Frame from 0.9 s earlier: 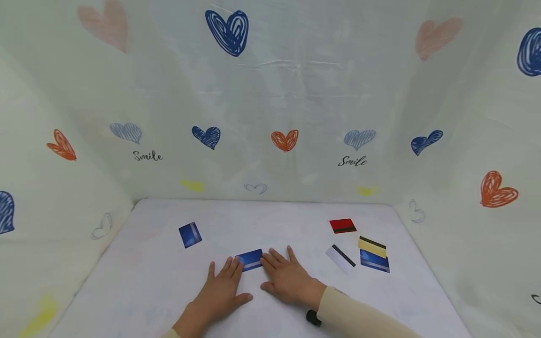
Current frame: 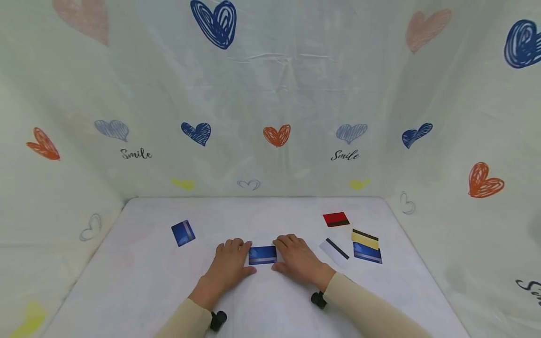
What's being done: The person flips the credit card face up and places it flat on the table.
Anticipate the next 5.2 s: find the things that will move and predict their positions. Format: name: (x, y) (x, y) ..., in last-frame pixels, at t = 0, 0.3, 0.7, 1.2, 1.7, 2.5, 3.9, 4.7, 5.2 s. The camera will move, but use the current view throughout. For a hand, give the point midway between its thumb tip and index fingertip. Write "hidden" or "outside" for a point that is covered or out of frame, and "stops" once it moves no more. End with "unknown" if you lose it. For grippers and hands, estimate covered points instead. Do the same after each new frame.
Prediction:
blue credit card: (263, 254) (263, 255) (263, 255) (263, 255) (263, 255) (263, 256) (264, 248) (261, 242) (260, 245)
left hand: (250, 261) (251, 259) (251, 260) (250, 260) (250, 260) (249, 259) (259, 250) (255, 248) (249, 248)
right hand: (270, 258) (269, 256) (269, 257) (270, 258) (270, 258) (270, 258) (263, 254) (260, 251) (263, 247)

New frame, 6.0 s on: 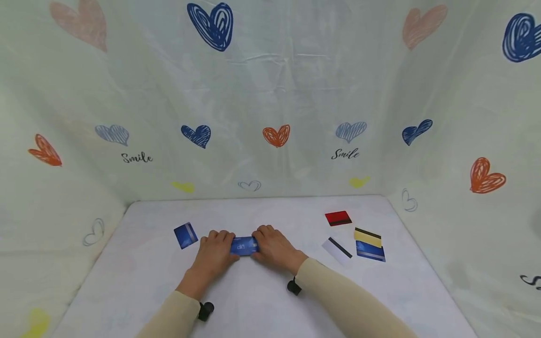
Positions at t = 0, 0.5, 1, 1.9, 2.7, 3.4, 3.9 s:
blue credit card: (244, 246) (239, 246) (234, 243) (230, 239) stops
blue credit card: (186, 236) (186, 236) (186, 236) (186, 236) (186, 233) (185, 249) (203, 265)
left hand: (233, 249) (226, 252) (230, 264) (226, 260) (189, 250) (192, 266) (210, 284)
right hand: (250, 248) (245, 249) (239, 261) unknown

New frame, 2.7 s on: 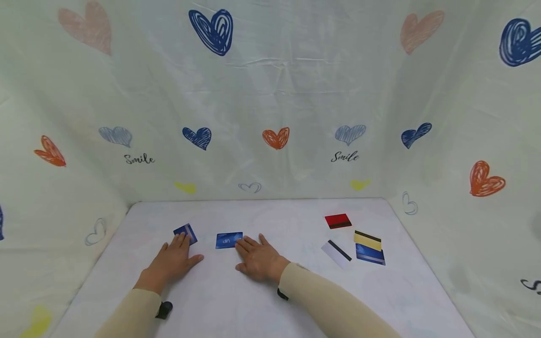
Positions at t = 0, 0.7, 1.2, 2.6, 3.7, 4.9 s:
blue credit card: (186, 234) (185, 250) (202, 265) (267, 269) (266, 271) (265, 261)
left hand: (189, 251) (192, 267) (209, 284) (254, 274) (254, 277) (253, 262)

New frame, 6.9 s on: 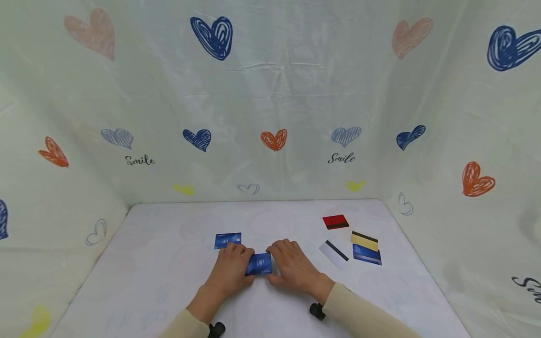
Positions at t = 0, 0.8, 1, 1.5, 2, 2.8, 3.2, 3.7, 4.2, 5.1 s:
blue credit card: (260, 264) (237, 266) (232, 266) (227, 265) (227, 265) stops
white credit card with black stripe: (334, 253) (334, 253) (334, 253) (334, 253) (334, 253) (334, 253) (334, 253) (334, 253) (332, 251) (285, 259)
left hand: (251, 268) (227, 270) (222, 270) (216, 270) (214, 269) (228, 283) stops
right hand: (264, 266) (246, 268) (241, 268) (236, 269) (234, 268) (233, 278) (233, 278) (285, 268) (329, 270) (286, 275)

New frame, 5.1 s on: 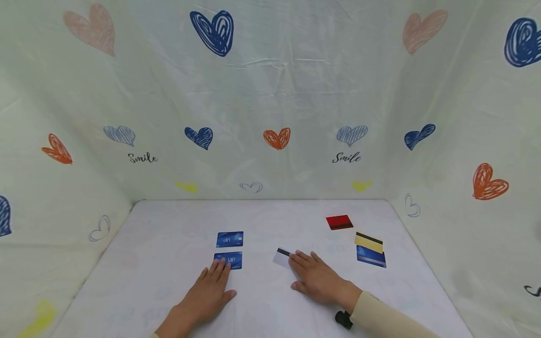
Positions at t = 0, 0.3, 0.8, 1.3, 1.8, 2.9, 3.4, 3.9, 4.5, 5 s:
white credit card with black stripe: (287, 260) (282, 264) (277, 269) (276, 271) (276, 271) (275, 270) (275, 266) (277, 261) (277, 257) (276, 256)
right hand: (288, 276) (284, 279) (285, 277) (284, 275) (283, 274) (282, 274) (279, 268) (278, 265) (272, 263) (279, 257)

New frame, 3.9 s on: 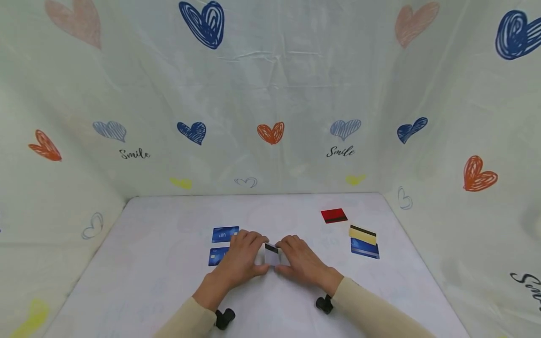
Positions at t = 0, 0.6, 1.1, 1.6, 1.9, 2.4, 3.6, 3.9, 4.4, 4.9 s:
white credit card with black stripe: (272, 255) (272, 251) (271, 251) (274, 255) (275, 256) (275, 259) (273, 256) (272, 255) (268, 248) (260, 236)
left hand: (267, 256) (270, 253) (264, 256) (265, 258) (262, 259) (261, 263) (260, 259) (263, 267) (265, 269) (259, 258)
right hand: (273, 259) (267, 257) (274, 251) (277, 257) (281, 258) (281, 260) (279, 258) (279, 265) (272, 263) (264, 250)

